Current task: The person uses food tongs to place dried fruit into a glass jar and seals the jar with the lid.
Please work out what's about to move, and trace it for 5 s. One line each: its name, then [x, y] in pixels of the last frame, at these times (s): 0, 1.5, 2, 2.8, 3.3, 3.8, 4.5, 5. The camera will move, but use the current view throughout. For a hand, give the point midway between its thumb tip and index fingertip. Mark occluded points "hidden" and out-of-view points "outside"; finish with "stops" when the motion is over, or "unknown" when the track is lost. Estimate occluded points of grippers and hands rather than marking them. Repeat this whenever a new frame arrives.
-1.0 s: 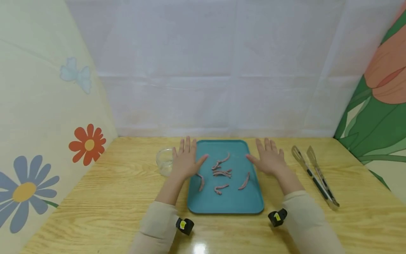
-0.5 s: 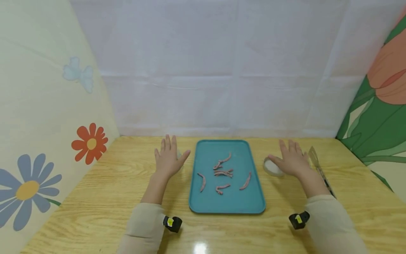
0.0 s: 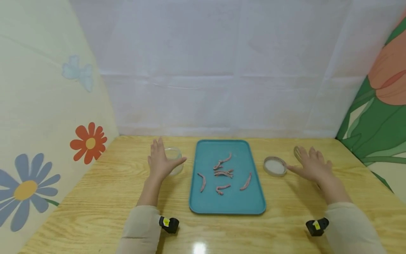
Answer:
metal food tongs: [298, 153] hidden hidden [320, 167] [319, 157] [311, 150] [291, 147] [273, 154]

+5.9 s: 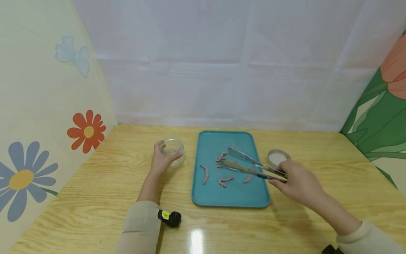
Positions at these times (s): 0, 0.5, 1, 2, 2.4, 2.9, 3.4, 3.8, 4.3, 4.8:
metal food tongs: [259, 170] [254, 182] [254, 183] [254, 185] [254, 185] [255, 184] [256, 173] [257, 161] [246, 148] [238, 142]
hooked pink dried fruit strip: [225, 180] [225, 180] [225, 180] [224, 177] [222, 177] [223, 175] [223, 161] [224, 148] [217, 136] [210, 130]
right hand: [266, 179] [262, 190] [262, 191] [263, 194] [264, 194] [264, 194] [267, 185] [267, 173] [254, 160] [246, 154]

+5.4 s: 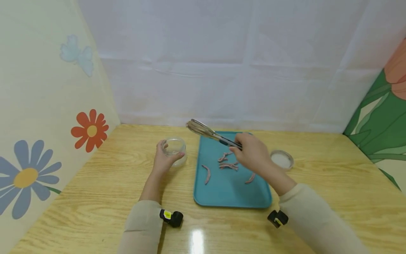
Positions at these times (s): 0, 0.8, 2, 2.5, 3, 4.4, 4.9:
metal food tongs: [219, 138] [203, 145] [204, 148] [212, 144] [228, 143] [256, 164] [256, 167]
hooked pink dried fruit strip: [192, 126] [177, 134] hidden hidden hidden hidden hidden
right hand: [227, 150] [208, 155] [209, 157] [217, 155] [232, 154] [264, 174] [265, 177]

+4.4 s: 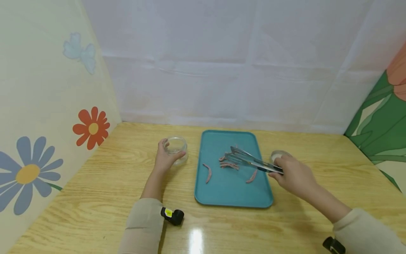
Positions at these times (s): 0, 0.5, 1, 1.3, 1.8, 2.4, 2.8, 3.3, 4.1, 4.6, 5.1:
metal food tongs: [258, 164] [257, 167] [256, 168] [256, 168] [256, 169] [261, 166] [262, 161] [260, 152] [242, 139] [225, 136] [210, 139]
pink dried fruit strip: [228, 164] [228, 164] [228, 164] [229, 163] [229, 159] [233, 152] [235, 148] [232, 137] [213, 122] [196, 118] [182, 121]
right hand: [265, 174] [266, 176] [265, 178] [265, 179] [266, 180] [270, 178] [272, 174] [265, 164] [249, 154] [231, 151] [216, 153]

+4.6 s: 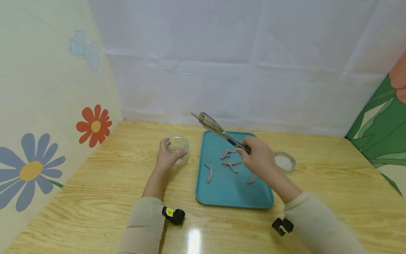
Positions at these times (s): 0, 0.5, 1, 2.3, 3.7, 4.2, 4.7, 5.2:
metal food tongs: [227, 136] [211, 139] [204, 145] [203, 148] [235, 141] [254, 142] [263, 149] [262, 161]
pink dried fruit strip: [199, 118] [184, 121] [178, 130] hidden hidden hidden hidden hidden
right hand: [233, 151] [218, 153] [210, 158] [208, 161] [238, 153] [258, 155] [268, 162] [270, 174]

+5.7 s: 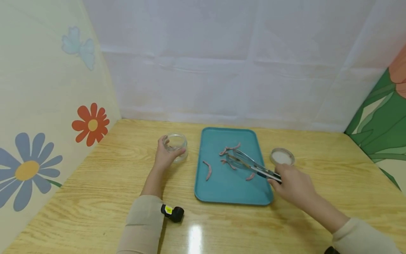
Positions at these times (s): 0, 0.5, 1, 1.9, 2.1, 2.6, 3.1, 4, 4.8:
metal food tongs: [256, 168] [255, 171] [255, 172] [256, 169] [259, 167] [262, 158] [258, 147] [231, 136] [207, 140]
thin pink dried fruit strip: [231, 164] [231, 164] [230, 162] [229, 157] [231, 153] [233, 143] [230, 130] [202, 118] [180, 123]
right hand: [265, 180] [263, 183] [263, 184] [265, 183] [266, 181] [270, 172] [264, 160] [237, 151] [211, 153]

